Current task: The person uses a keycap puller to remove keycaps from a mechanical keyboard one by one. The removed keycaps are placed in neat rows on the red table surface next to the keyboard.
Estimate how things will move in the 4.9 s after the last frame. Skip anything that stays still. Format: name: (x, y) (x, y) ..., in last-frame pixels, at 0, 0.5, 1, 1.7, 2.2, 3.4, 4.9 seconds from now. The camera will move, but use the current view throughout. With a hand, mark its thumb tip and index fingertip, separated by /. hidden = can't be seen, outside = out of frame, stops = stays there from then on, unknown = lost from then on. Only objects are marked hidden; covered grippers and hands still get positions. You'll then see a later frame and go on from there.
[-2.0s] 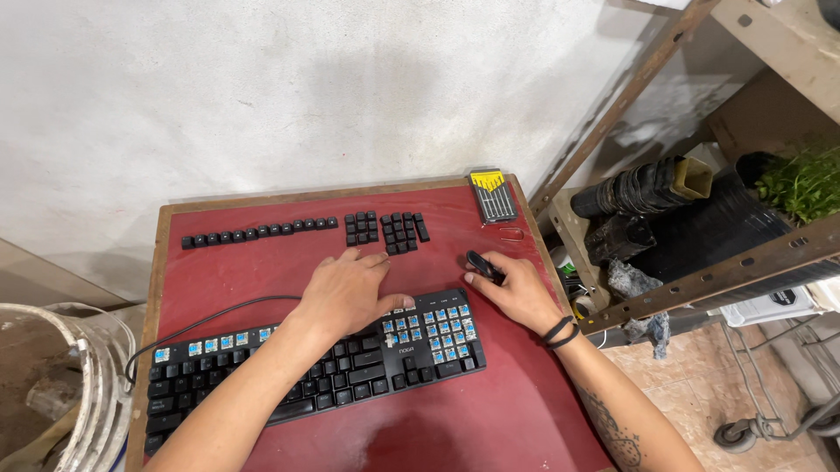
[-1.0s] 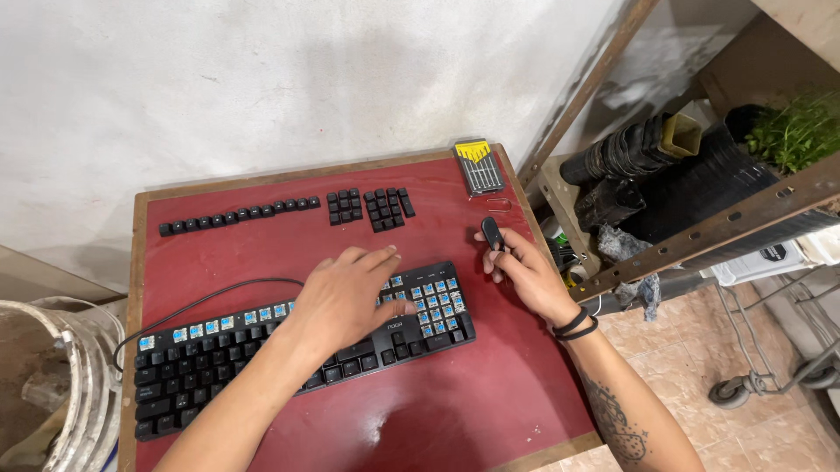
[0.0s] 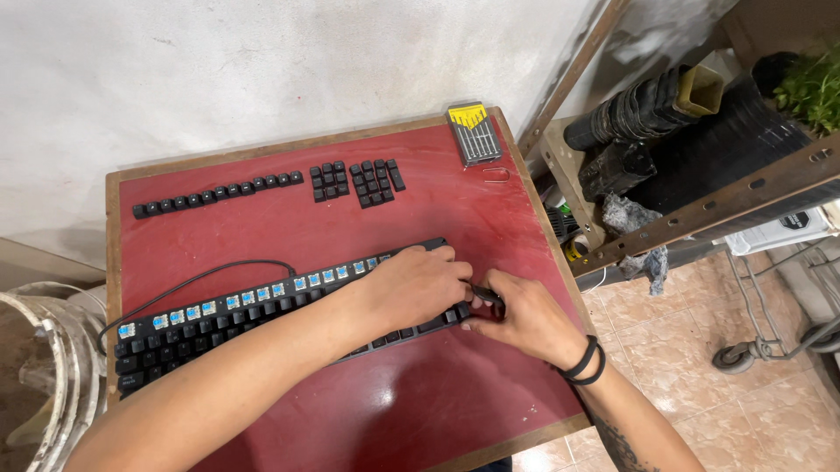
black-handled wire keycap puller: (487, 296) (498, 302) (484, 295) (507, 288) (521, 279) (523, 279) (533, 274)
long black Enter keycap: (463, 309) (463, 309) (463, 309) (473, 294) (478, 285) (481, 290) (490, 284)
left hand: (456, 294)/(449, 301) (469, 299)/(448, 299) (462, 305)/(449, 303) (469, 302)/(461, 290) (473, 300)/(468, 282) (458, 294)/(467, 290) (461, 306)/(451, 307)
right hand: (474, 327)/(485, 303) (480, 323)/(495, 310) (479, 321)/(485, 300) (474, 310)/(504, 303) (477, 294)/(510, 293) (481, 301)/(512, 293) (491, 292)/(520, 288)

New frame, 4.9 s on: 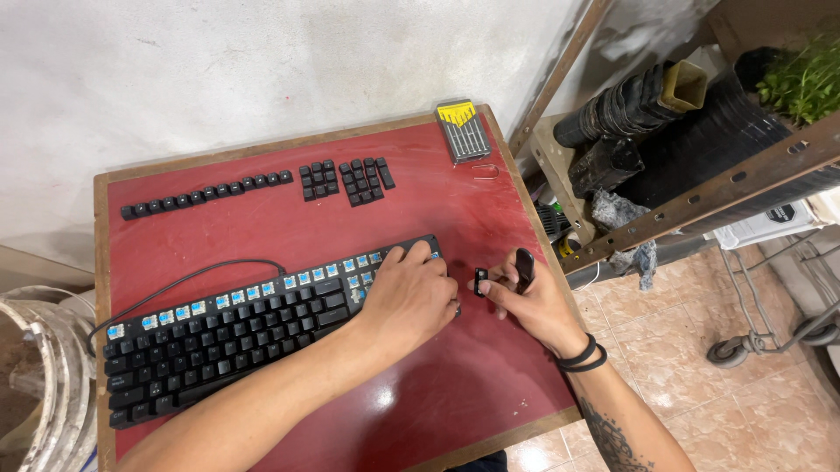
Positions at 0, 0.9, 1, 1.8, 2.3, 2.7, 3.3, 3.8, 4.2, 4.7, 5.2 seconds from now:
black-handled wire keycap puller: (524, 270) (517, 271) (513, 276) (477, 254) (417, 196) (414, 193) (413, 192) (447, 192) (451, 259) (439, 316) (437, 318)
long black Enter keycap: (480, 281) (475, 281) (470, 285) (431, 257) (395, 206) stops
left hand: (452, 303)/(443, 304) (445, 303)/(445, 248) (448, 311)/(451, 252) (418, 303)/(413, 258) (368, 306)/(368, 269) (367, 310)/(366, 271) (366, 312)/(365, 274) (367, 309)/(366, 273) (383, 323)/(380, 287) (417, 334)/(408, 316) (419, 327)/(408, 315)
right hand: (482, 289)/(510, 285) (471, 295)/(508, 286) (467, 299)/(506, 291) (440, 273)/(471, 266) (403, 218)/(422, 208) (395, 214)/(419, 207) (391, 212)/(417, 204) (443, 203)/(443, 191) (434, 249)/(427, 245) (436, 330)/(428, 305) (435, 329)/(426, 308)

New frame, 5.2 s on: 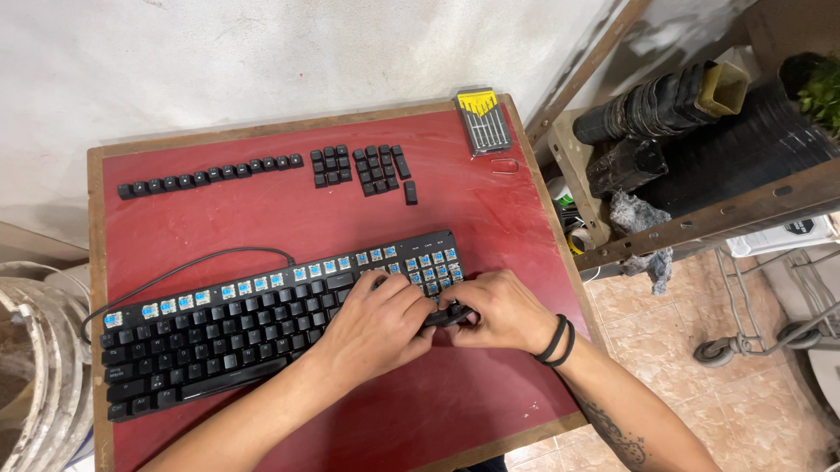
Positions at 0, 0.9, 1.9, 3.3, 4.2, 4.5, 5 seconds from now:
black-handled wire keycap puller: (451, 315) (461, 316) (504, 263) (500, 250) (498, 251) stops
wide black zero keycap: (437, 319) (441, 315) (373, 216) hidden hidden (374, 200) (377, 202)
left hand: (434, 324)/(422, 311) (435, 320)/(430, 305) (366, 221)/(365, 215) (402, 215)/(405, 202) (385, 211)/(384, 194) (366, 219)/(363, 210) (367, 219)/(365, 210)
right hand: (448, 326)/(440, 304) (452, 321)/(444, 303) (487, 271)/(488, 254) (503, 258)/(501, 254) stops

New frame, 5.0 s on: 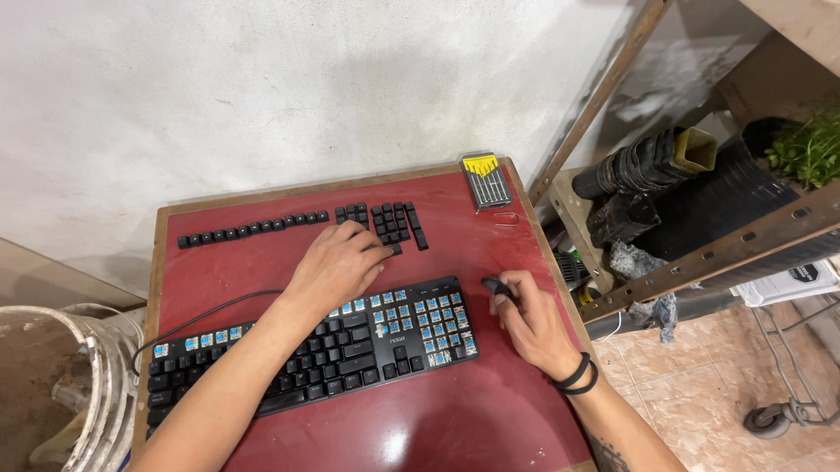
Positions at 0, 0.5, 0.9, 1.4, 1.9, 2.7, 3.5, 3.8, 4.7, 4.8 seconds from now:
black-handled wire keycap puller: (497, 288) (491, 283) (488, 325) (473, 348) (505, 321) (516, 302) (517, 304) (545, 286) (538, 294) (538, 293)
small black decimal keycap: (458, 351) (458, 351) (455, 346) (450, 340) (446, 334) (468, 335) (466, 339) (495, 318) (490, 324) (489, 324)
left hand: (383, 265)/(382, 257) (429, 338)/(430, 321) (442, 371)/(440, 349) (437, 372)/(436, 350) (437, 370)/(438, 349) (466, 345)/(457, 334) (462, 345)/(455, 335) (457, 351)/(455, 339) (463, 359)/(455, 342) (463, 352)/(452, 346)
right hand: (503, 297)/(499, 293) (499, 299)/(480, 288) (478, 335)/(468, 327) (466, 349)/(456, 350) (492, 332)/(485, 328) (512, 315)/(509, 302) (512, 315)/(509, 304) (538, 300)/(536, 287) (533, 304)/(530, 290) (532, 305)/(530, 290)

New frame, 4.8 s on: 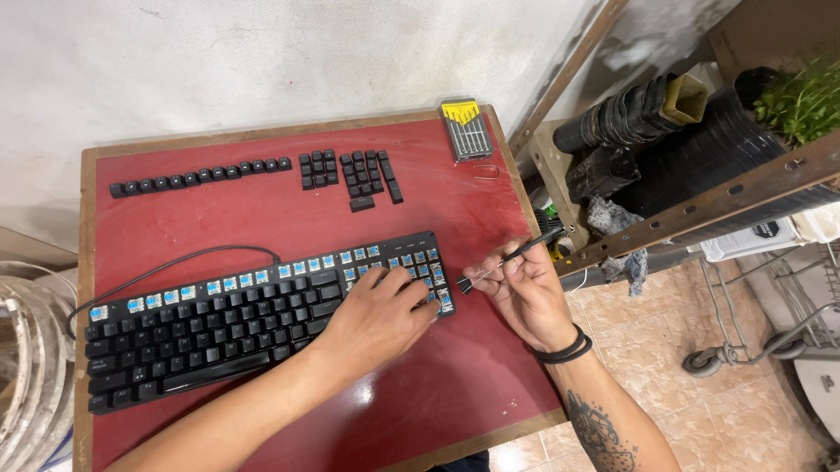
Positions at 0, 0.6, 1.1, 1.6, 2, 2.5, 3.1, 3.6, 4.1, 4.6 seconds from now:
black-handled wire keycap puller: (516, 253) (515, 254) (516, 253) (513, 251) (511, 251) (497, 247) (496, 241) (510, 237) stops
small black decimal keycap: (465, 285) (465, 286) (464, 285) (463, 284) (460, 285) (449, 286) hidden hidden (383, 210) (383, 202)
left hand: (438, 314)/(426, 308) (442, 315)/(429, 314) (440, 310)/(425, 312) (435, 307)/(423, 313) (430, 306)/(422, 309) (440, 296)/(432, 281) (431, 274)/(420, 280) (378, 216)/(373, 209) (387, 222)/(375, 206) (380, 207)/(370, 201)
right hand: (510, 265)/(508, 250) (509, 266)/(506, 251) (508, 266)/(506, 252) (506, 265)/(505, 251) (504, 265)/(502, 251) (490, 262)/(487, 247) (488, 258)/(482, 240) (498, 252)/(498, 237) stops

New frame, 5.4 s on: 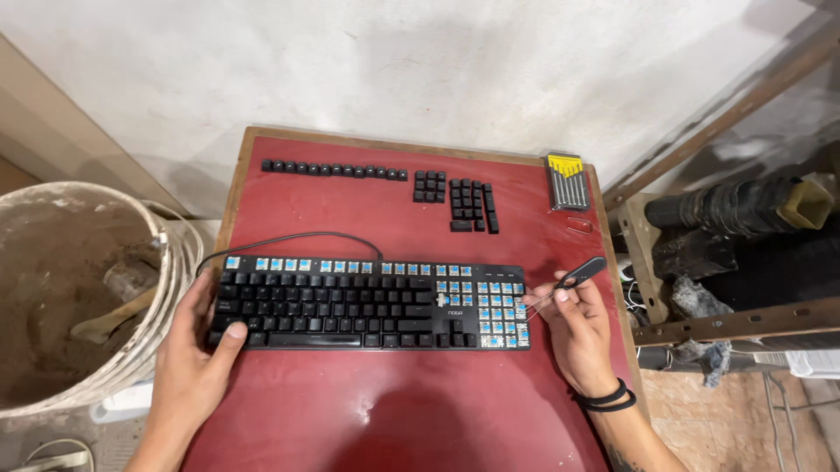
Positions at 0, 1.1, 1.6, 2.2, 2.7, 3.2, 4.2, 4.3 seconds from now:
black-handled wire keycap puller: (571, 279) (486, 233) (292, 236) (295, 238) (279, 250) (299, 232) (339, 212) (340, 211)
black mechanical keyboard: (371, 304) (418, 298) (427, 299) stops
left hand: (235, 325)/(204, 276) (274, 254)/(290, 241) (277, 251)/(290, 240) (281, 252)/(294, 233) (273, 256)/(285, 234) (257, 253)/(276, 237) (300, 263)/(303, 234) (299, 262)/(307, 235)
right hand: (559, 295)/(556, 278) (477, 256)/(469, 235) (288, 253)/(281, 238) (285, 253)/(287, 245) (278, 259)/(276, 257) (289, 244)/(280, 244) (331, 224)/(328, 212) (332, 224)/(329, 212)

